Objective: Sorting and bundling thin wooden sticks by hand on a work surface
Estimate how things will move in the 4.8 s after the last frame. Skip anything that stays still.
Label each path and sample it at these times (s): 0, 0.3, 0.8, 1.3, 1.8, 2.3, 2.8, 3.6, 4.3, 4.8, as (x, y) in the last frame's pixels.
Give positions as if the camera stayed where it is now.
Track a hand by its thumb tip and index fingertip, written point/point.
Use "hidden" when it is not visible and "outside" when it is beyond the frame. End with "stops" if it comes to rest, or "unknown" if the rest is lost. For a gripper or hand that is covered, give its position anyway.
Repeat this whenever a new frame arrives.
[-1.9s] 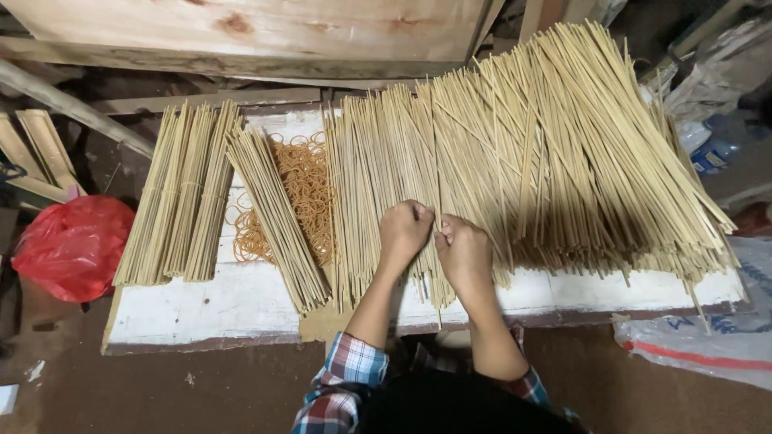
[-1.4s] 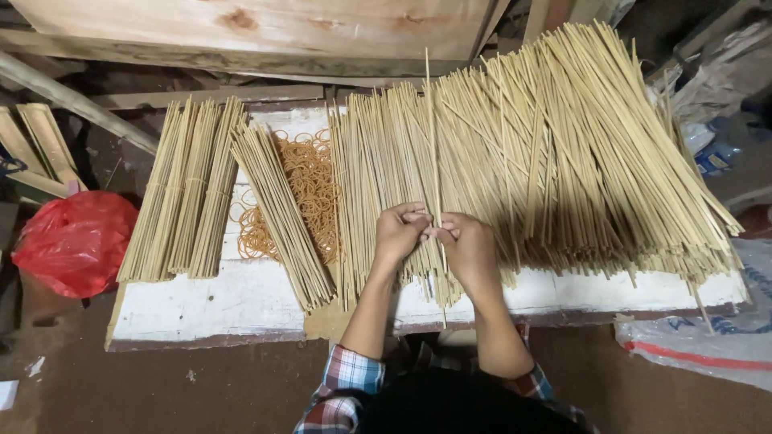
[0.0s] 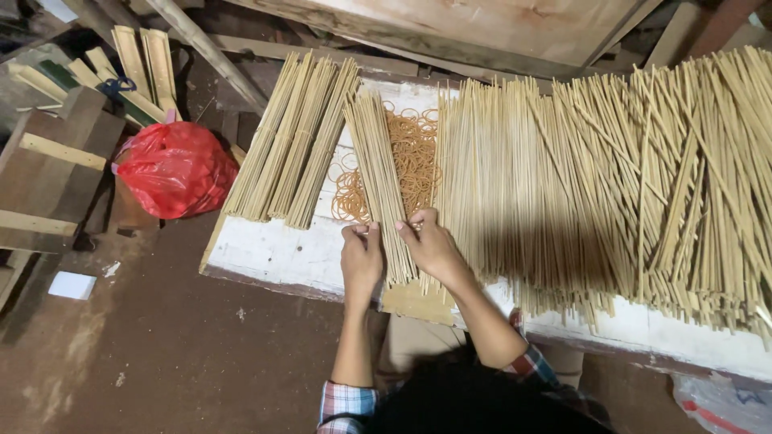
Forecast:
bundle of thin wooden sticks: (381, 187) (383, 188) (389, 185) (393, 170) (401, 187) (402, 184) (396, 146) (373, 181) (358, 232) (357, 216)
left hand: (377, 221)/(368, 230) (372, 229)/(379, 226) (368, 219)/(385, 214) (420, 170)/(414, 161) (389, 149)/(401, 153) (382, 133)/(400, 134) (433, 179)/(420, 164) (418, 219)/(395, 193) (393, 222)/(393, 214) (388, 205)/(387, 196)
right hand: (391, 226)/(407, 226) (389, 220)/(408, 213) (408, 236)/(411, 224) (383, 246)/(391, 226) (394, 247)/(396, 236) (406, 247)/(406, 238) (390, 247)/(396, 223) (367, 254)/(388, 194) (409, 225)/(400, 190) (402, 229)/(397, 225)

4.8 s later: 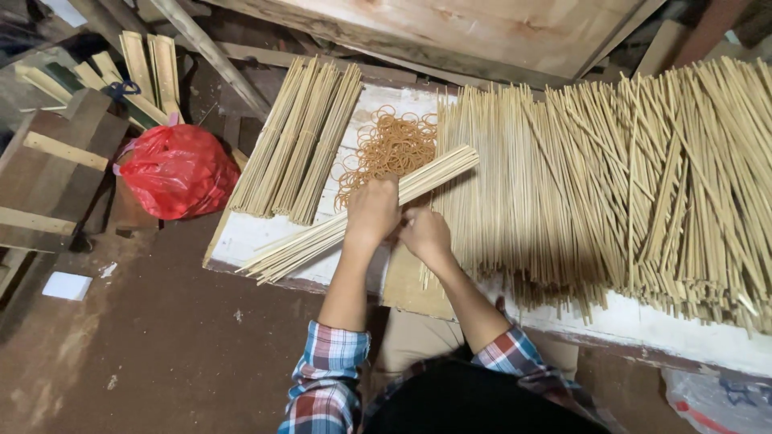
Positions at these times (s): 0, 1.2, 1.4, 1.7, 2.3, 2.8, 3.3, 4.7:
bundle of thin wooden sticks: (362, 213) (412, 230) (421, 237) (442, 246) (445, 251) (422, 173) (492, 214) (453, 197)
single rubber band: hidden (537, 217) (533, 232) (525, 236) (510, 243) (499, 248) hidden (456, 213)
left hand: (392, 203)/(390, 195) (429, 242)/(440, 226) (440, 254)/(447, 233) (478, 258)/(486, 213) (476, 259)/(482, 233) (480, 214)/(487, 208) (529, 178)/(520, 191) (470, 141)/(467, 150)
right hand: (404, 228)/(399, 224) (516, 251)/(531, 189) (514, 270)/(505, 208) (447, 296)/(452, 256) (609, 227)/(544, 181) (480, 289)/(485, 256) (469, 233)/(465, 234) (458, 256)/(467, 236)

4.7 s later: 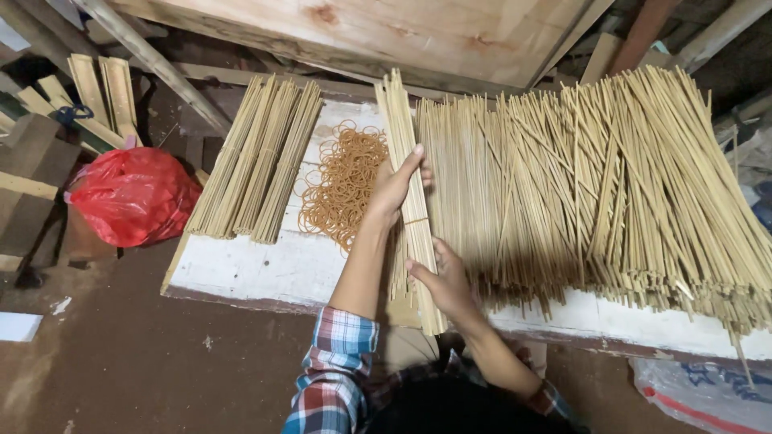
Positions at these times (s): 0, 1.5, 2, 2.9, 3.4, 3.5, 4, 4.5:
bundle of thin wooden sticks: (413, 205) (298, 160) (300, 162) (310, 165) stops
pile of orange rubber bands: (346, 186) (365, 174) (363, 176) (371, 190) (374, 189) stops
left hand: (423, 151)/(422, 159) (306, 180)/(299, 171) (297, 178)/(297, 173) (370, 182)/(354, 159) (384, 178)/(364, 165) (379, 178)/(363, 164) (447, 198)/(451, 194) (508, 237)/(512, 234)
right hand: (420, 263)/(429, 243) (358, 186)/(356, 174) (325, 202)/(329, 198) (357, 155)/(351, 156) (381, 165)/(377, 152) (384, 167)/(378, 158) (470, 210)/(464, 205) (501, 255)/(509, 251)

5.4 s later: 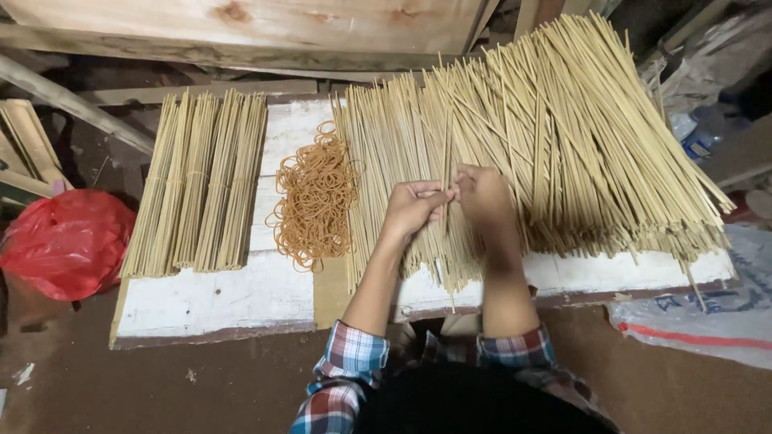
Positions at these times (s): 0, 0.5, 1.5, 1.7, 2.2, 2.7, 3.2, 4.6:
a few thin wooden sticks: (446, 157) (411, 169) (303, 211) (303, 217) (290, 212) (249, 206) (255, 211) hidden
left hand: (450, 198)/(441, 187) (416, 227)/(410, 214) (327, 269)/(320, 259) (328, 271)/(319, 260) (320, 270)/(313, 259) (295, 272)/(288, 266) (409, 225)/(407, 220) (272, 253)/(267, 248)
right hand: (460, 181)/(452, 171) (468, 140)/(466, 132) (323, 288)/(319, 263) (327, 286)/(321, 267) (322, 285)/(313, 267) (307, 279)/(298, 266) (429, 226)/(429, 225) (287, 274)/(276, 260)

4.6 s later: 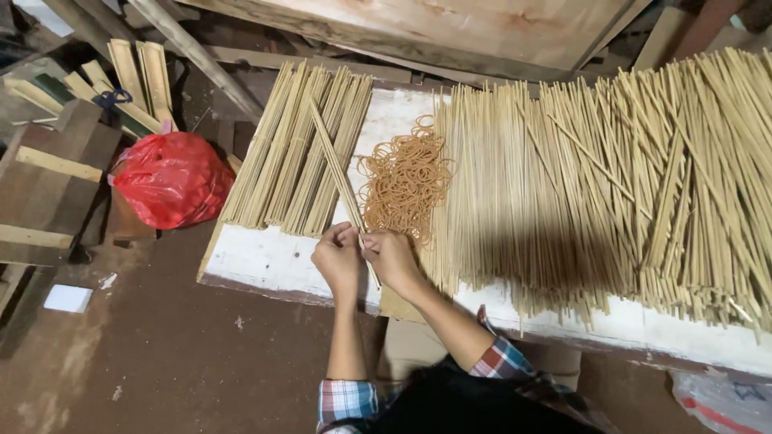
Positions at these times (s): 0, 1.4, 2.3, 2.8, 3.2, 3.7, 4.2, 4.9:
a few thin wooden sticks: hidden (538, 177) (430, 181) (344, 195) hidden hidden hidden hidden
a few thin wooden sticks: hidden hidden hidden hidden hidden (545, 203) (553, 174) (504, 187)
left hand: (353, 229)/(349, 224) (537, 217)/(535, 211) (444, 225)/(434, 208) (354, 238)/(348, 231) (455, 225)/(454, 216) (538, 248)/(535, 237) (547, 210)/(542, 201) (489, 236)/(487, 223)
right hand: (362, 253)/(355, 237) (572, 221)/(574, 213) (452, 252)/(445, 234) (363, 260)/(357, 246) (461, 240)/(455, 232) (585, 240)/(591, 228) (586, 223)/(585, 206) (588, 185)/(584, 171)

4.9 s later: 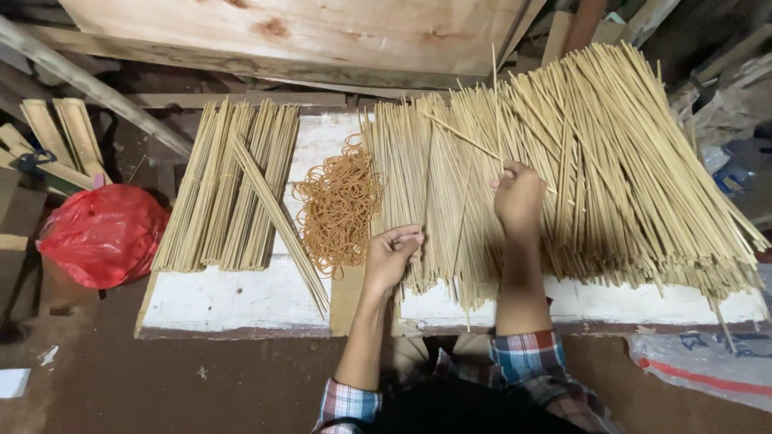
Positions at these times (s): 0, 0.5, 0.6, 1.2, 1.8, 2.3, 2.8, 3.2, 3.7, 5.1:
a few thin wooden sticks: (426, 193) (374, 191) (365, 205) (277, 223) hidden hidden hidden hidden hidden hidden
thin wooden stick: (498, 127) (382, 172) (359, 189) (275, 220) hidden hidden hidden hidden hidden hidden
pair of thin wooden sticks: hidden hidden hidden hidden hidden (497, 98) (399, 206) (379, 209) (316, 215) (276, 223)
left hand: (420, 242)/(418, 229) (395, 246)/(387, 233) (379, 256)/(370, 239) (304, 283)/(292, 271) (461, 241)/(463, 232) (464, 234)/(456, 225) (410, 259)/(403, 246) (398, 262)/(390, 248) (353, 262)/(344, 248) (449, 234)/(435, 220)
right hand: (505, 180)/(501, 167) (416, 240)/(409, 226) (386, 249)/(379, 234) (304, 272)/(297, 265) (527, 184)/(525, 176) (517, 165)/(515, 154) (408, 233)/(406, 220) (416, 187)/(429, 167) (345, 245)/(336, 230) (464, 221)/(461, 217)

